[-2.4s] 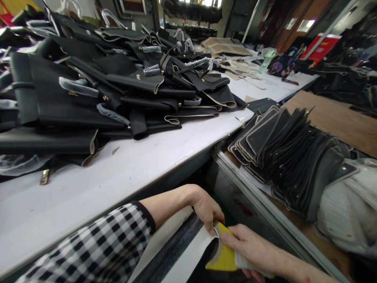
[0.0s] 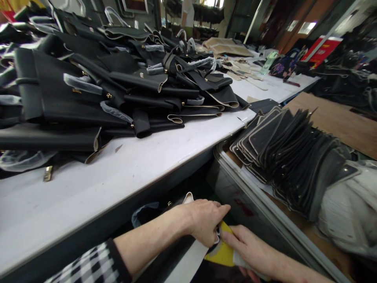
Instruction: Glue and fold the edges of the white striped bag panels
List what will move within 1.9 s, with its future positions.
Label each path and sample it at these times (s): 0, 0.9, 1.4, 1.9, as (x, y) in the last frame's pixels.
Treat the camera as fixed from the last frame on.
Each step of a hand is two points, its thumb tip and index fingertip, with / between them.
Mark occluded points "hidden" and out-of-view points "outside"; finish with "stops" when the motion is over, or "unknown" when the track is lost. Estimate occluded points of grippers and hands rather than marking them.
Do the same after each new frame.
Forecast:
yellow plastic scraper with wrapped handle: (225, 250) (216, 251) (205, 256) (245, 260)
white bag panel with black stripe: (177, 256) (171, 267) (167, 275) (183, 255)
right hand: (219, 232)/(223, 252) (213, 231)/(214, 253) (207, 233)/(207, 267) (235, 267)/outside

